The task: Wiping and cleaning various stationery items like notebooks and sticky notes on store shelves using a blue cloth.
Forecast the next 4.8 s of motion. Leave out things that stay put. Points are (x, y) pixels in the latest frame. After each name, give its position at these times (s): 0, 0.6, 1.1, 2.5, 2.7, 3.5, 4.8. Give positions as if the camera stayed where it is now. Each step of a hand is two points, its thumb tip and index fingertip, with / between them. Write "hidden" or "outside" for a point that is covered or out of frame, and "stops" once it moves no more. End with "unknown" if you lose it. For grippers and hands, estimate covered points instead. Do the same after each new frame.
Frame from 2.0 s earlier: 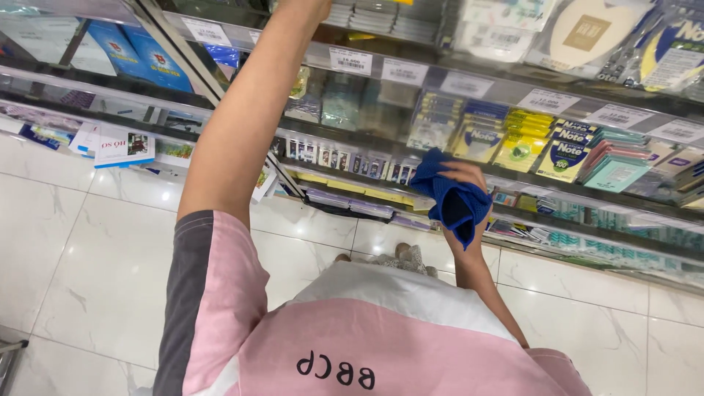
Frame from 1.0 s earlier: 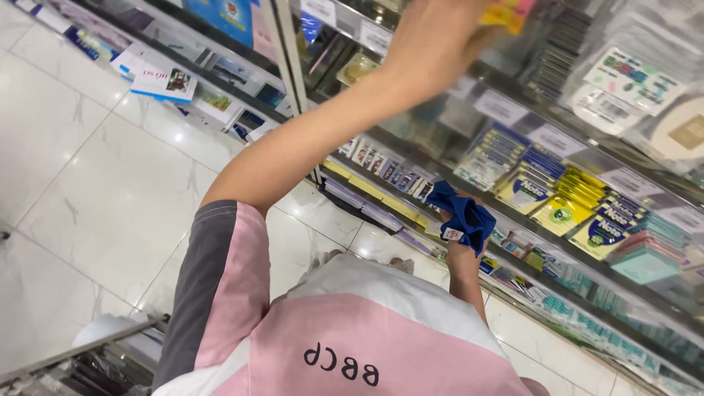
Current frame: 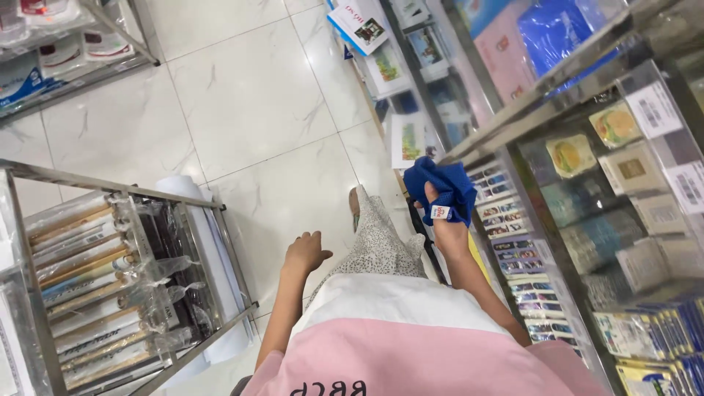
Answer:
blue cloth: (440, 190) (438, 71) (366, 10) outside outside outside outside
left hand: (329, 255)/(315, 243) (320, 160)/(307, 147) (294, 159)/(278, 152) (152, 111)/(135, 113) (114, 121)/(97, 128) (71, 119)/(58, 135) outside
right hand: (428, 185)/(429, 175) (429, 64)/(433, 59) (356, 8)/(361, 4) outside outside outside outside

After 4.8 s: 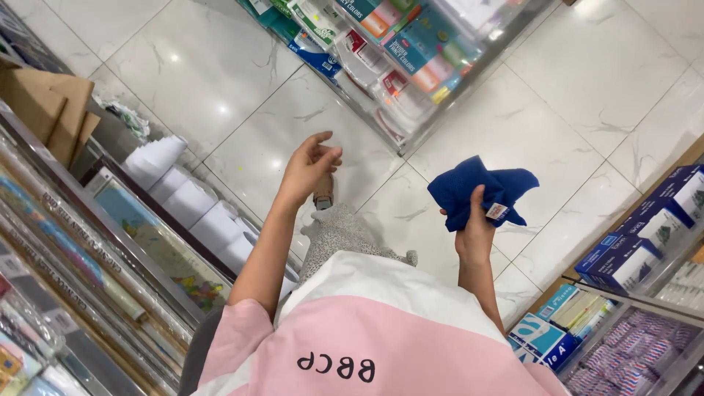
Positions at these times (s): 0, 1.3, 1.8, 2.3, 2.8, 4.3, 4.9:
blue cloth: (480, 192) (430, 46) outside outside outside outside (441, 4)
left hand: (340, 154)/(333, 137) outside outside (329, 15)/(337, 11) outside outside outside
right hand: (480, 188)/(475, 181) (430, 36)/(437, 38) outside outside (332, 9)/outside outside outside

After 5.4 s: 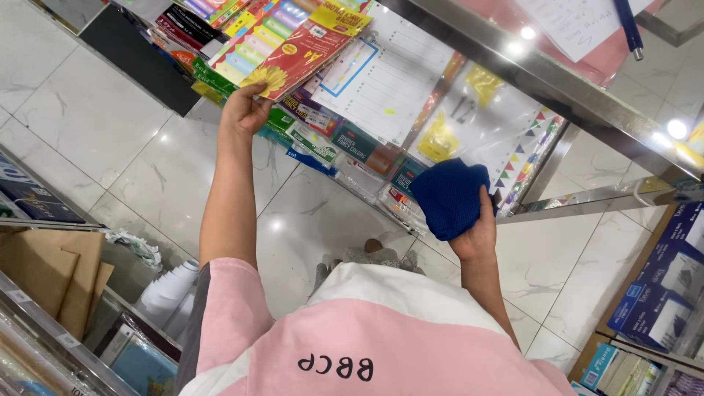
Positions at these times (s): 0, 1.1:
blue cloth: (451, 197) (200, 171)
red A4 colored paper pack with sunflower: (290, 44) (70, 284)
left hand: (262, 83)/(265, 77) (248, 263)/(237, 237)
right hand: (484, 187)/(459, 174) (199, 200)/(171, 159)

